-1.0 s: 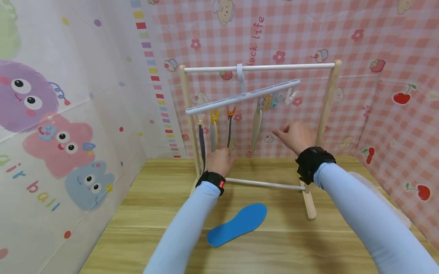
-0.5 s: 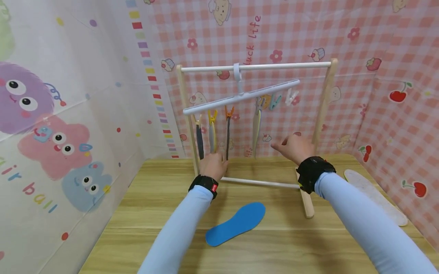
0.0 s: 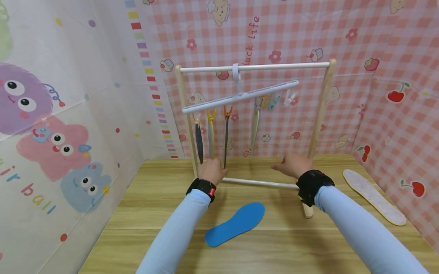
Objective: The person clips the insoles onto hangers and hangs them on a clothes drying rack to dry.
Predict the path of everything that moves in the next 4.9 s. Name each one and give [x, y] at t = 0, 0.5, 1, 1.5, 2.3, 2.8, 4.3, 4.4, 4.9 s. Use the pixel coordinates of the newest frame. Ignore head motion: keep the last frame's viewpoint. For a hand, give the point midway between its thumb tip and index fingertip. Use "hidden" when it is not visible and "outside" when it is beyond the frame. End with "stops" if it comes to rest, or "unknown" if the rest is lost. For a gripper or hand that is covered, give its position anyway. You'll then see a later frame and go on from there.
left hand: [223, 169] [225, 176] [232, 188] [238, 199] [243, 210] stops
right hand: [275, 169] [275, 181] [275, 191] [273, 198] [273, 204] stops

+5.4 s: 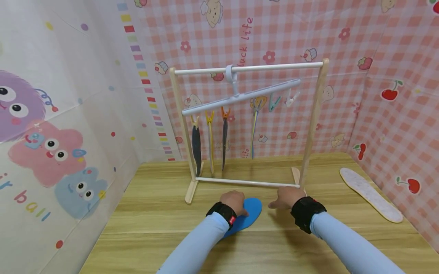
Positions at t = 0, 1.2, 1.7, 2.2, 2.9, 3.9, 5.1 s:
blue insole: [241, 218] [240, 214] [239, 212] [239, 207] [241, 196] [247, 181] [258, 154]
left hand: [242, 208] [242, 202] [241, 200] [242, 194] [244, 182] [249, 169] [254, 155]
right hand: [272, 203] [272, 202] [272, 201] [272, 198] [274, 191] [275, 179] [277, 144]

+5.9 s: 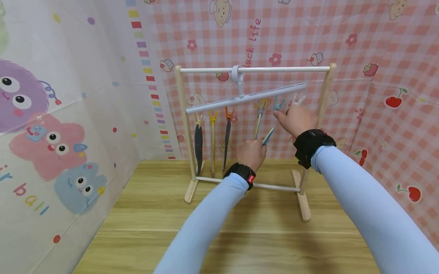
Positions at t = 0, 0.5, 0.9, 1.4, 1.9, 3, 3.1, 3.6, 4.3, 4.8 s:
blue insole: [265, 142] [266, 137] [267, 134] [269, 133] [269, 132] [273, 127] [273, 127] [273, 132] [272, 138] [272, 138]
left hand: [261, 142] [262, 142] [262, 141] [262, 141] [262, 141] [270, 133] [270, 134] [268, 140] [256, 154] [253, 165]
right hand: [277, 120] [276, 115] [274, 111] [274, 109] [275, 107] [276, 109] [276, 109] [279, 113] [289, 123] [297, 136]

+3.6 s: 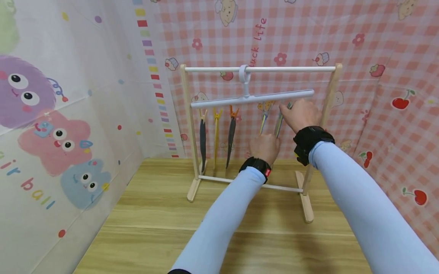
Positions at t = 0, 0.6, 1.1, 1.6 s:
left hand: [272, 140] [260, 154] [256, 165] [248, 181]
right hand: [283, 113] [293, 123] [301, 137] [317, 155]

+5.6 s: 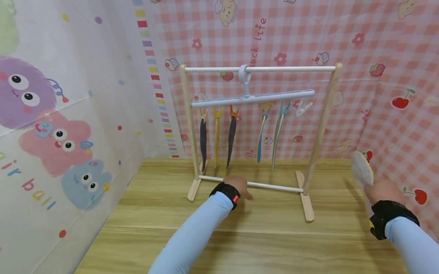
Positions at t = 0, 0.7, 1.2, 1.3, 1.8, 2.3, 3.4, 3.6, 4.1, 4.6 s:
white insole: [367, 185] [352, 173] [344, 172] [342, 172] [322, 169] [306, 165] [295, 162] [296, 161] [296, 158] [297, 153]
left hand: [246, 193] [252, 185] [260, 174] [261, 171] [277, 146] [293, 122] [302, 111] stops
right hand: [362, 184] [345, 176] [338, 179] [335, 179] [316, 176] [301, 172] [291, 167] [290, 166] [291, 165] [292, 162]

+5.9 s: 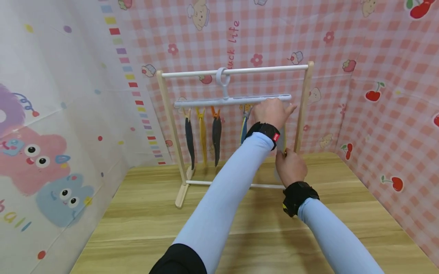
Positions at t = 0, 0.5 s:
white insole: [281, 145] [261, 161]

